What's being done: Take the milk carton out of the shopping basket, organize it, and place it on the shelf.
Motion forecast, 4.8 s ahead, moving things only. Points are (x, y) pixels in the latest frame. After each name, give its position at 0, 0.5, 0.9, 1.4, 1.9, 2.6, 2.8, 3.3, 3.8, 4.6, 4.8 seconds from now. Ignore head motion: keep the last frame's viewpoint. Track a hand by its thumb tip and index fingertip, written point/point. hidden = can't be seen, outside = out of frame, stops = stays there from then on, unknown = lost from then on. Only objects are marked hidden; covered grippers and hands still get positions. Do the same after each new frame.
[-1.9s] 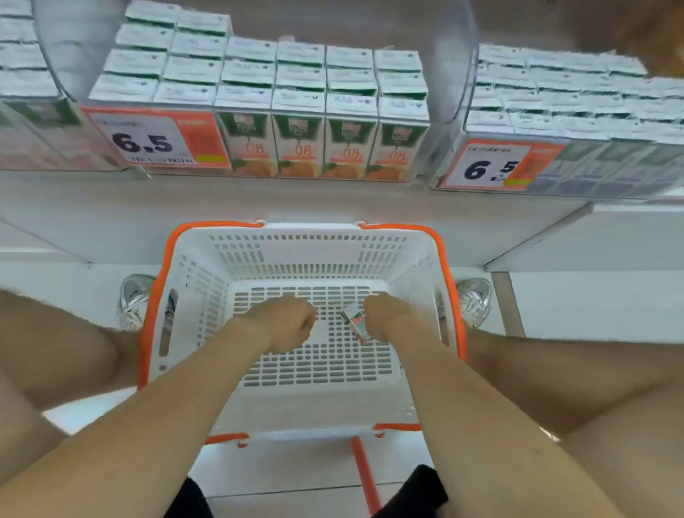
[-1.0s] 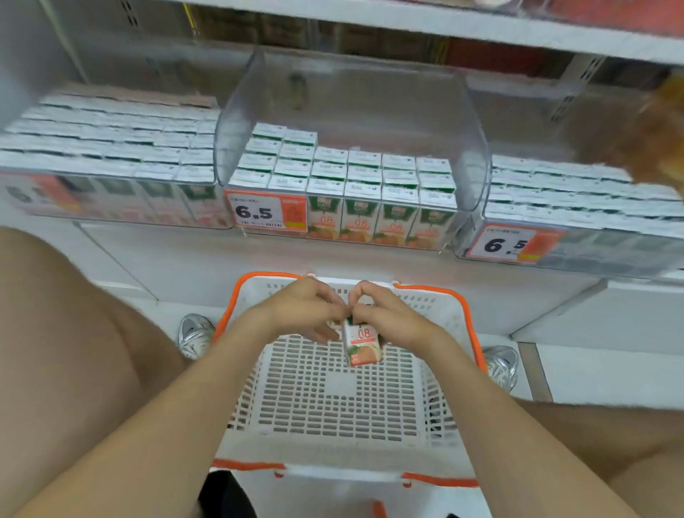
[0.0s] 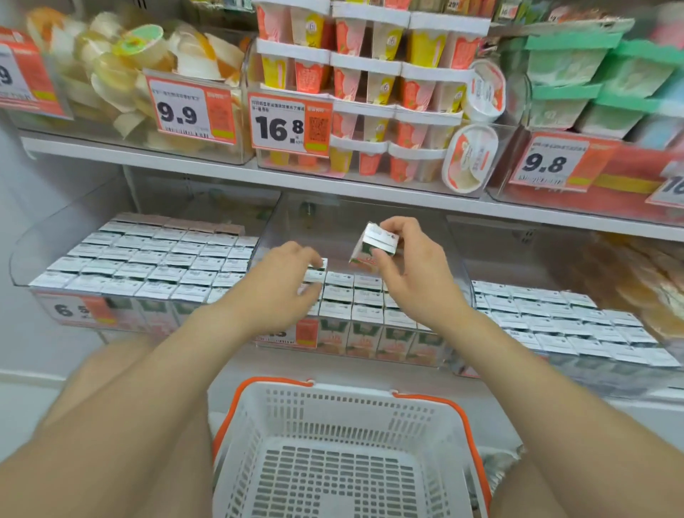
small green and orange drink carton: (374, 245) (340, 268) (339, 267) (340, 252) stops
clear bin of purple-print cartons: (561, 326) (561, 326) (561, 326) (561, 326) (561, 326) (561, 326) (561, 326) (518, 320) (503, 300) (540, 305) (540, 305)
left hand: (320, 283)/(321, 264) (337, 317)/(327, 284) (324, 317)/(319, 314) (334, 321)/(328, 311) (323, 305)/(327, 295) (355, 307)/(362, 296) (423, 329)/(422, 327) (497, 359)/(478, 340) (459, 320)/(458, 308) (321, 282)/(310, 250) (291, 262)/(281, 228)
right hand: (378, 252)/(381, 233) (353, 255)/(344, 256) (343, 264)/(333, 259) (356, 338)/(374, 319) (387, 313)/(396, 302) (419, 300)/(407, 296) (535, 316)/(521, 319) (577, 361)/(578, 348) (557, 325)/(568, 316) (380, 290)/(368, 277) (340, 255)/(334, 239)

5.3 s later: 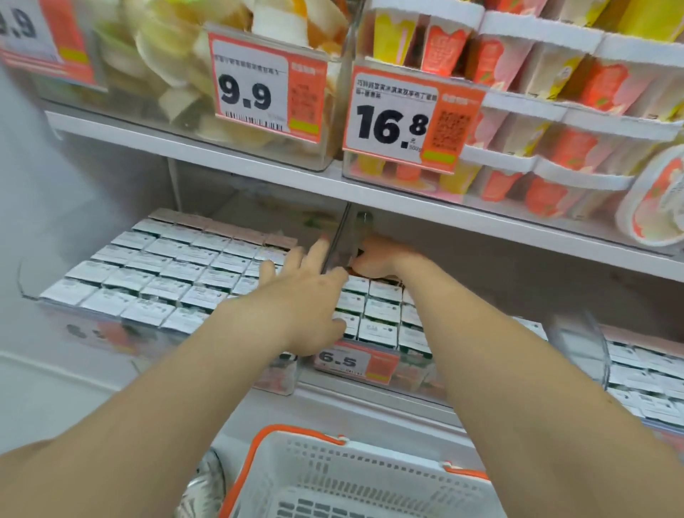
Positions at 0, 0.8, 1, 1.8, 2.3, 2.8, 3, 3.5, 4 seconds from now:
left hand: (341, 318)/(341, 276) (337, 339)/(343, 284) (336, 340)/(340, 284) (341, 343)/(339, 273) (397, 360)/(379, 273) (422, 363)/(412, 297) (417, 363)/(416, 303) (418, 362)/(400, 300) (422, 362)/(393, 297)
right hand: (348, 261)/(352, 258) (363, 261)/(361, 274) (356, 262)/(363, 277) (333, 297)/(339, 266) (370, 308)/(386, 271) (416, 321)/(441, 286) (420, 330)/(439, 268) (413, 275)/(416, 292) (429, 280)/(424, 254)

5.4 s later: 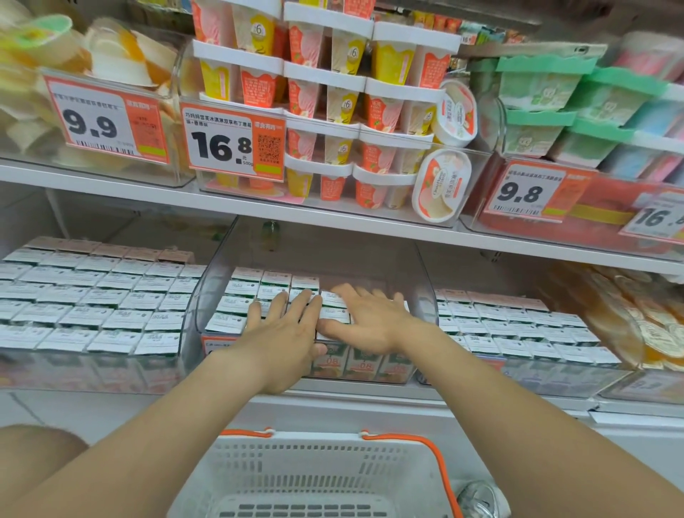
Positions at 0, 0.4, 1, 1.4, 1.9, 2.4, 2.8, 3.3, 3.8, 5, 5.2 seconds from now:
clear bin of pink-print cartons: (96, 308) (96, 308) (96, 308) (92, 301) (93, 292) (99, 280) (83, 290) stops
left hand: (321, 343)/(317, 297) (324, 342)/(312, 286) (109, 335)/(87, 315) (60, 364)/(24, 354) (59, 319)/(38, 314) (60, 317)/(53, 309) (85, 289)/(65, 280) (84, 306)/(79, 273) (72, 307)/(79, 278) (83, 303)/(15, 262) (80, 306)/(16, 265)
right hand: (318, 320)/(331, 293) (313, 319)/(323, 277) (130, 369)/(140, 355) (139, 376)/(121, 365) (105, 330)/(114, 321) (116, 325)/(127, 317) (109, 272)/(136, 256) (151, 243)/(191, 217) (155, 240)/(193, 216) (49, 248)/(84, 225) (33, 240)/(93, 217)

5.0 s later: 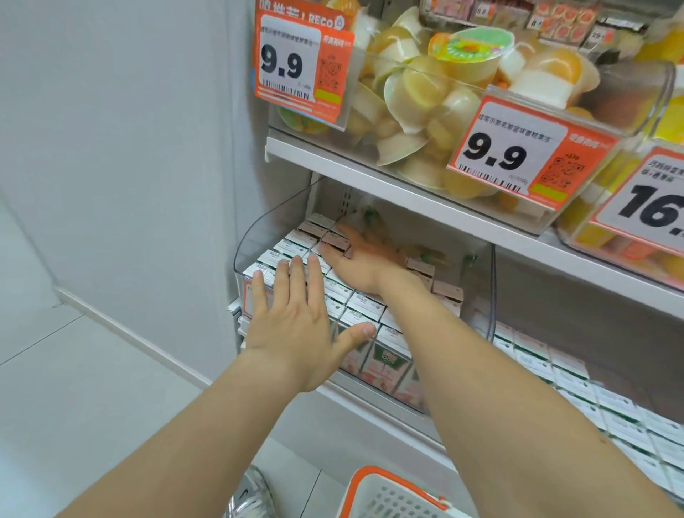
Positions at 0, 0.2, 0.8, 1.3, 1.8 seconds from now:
left hand: (372, 322)/(310, 256) (370, 325)/(308, 259) (364, 317)/(281, 248) (366, 321)/(326, 262) (366, 318)/(335, 266)
right hand: (322, 244)/(338, 225) (314, 235)/(342, 218) (291, 228)/(316, 204) (379, 241)/(396, 233) (392, 250)/(416, 248)

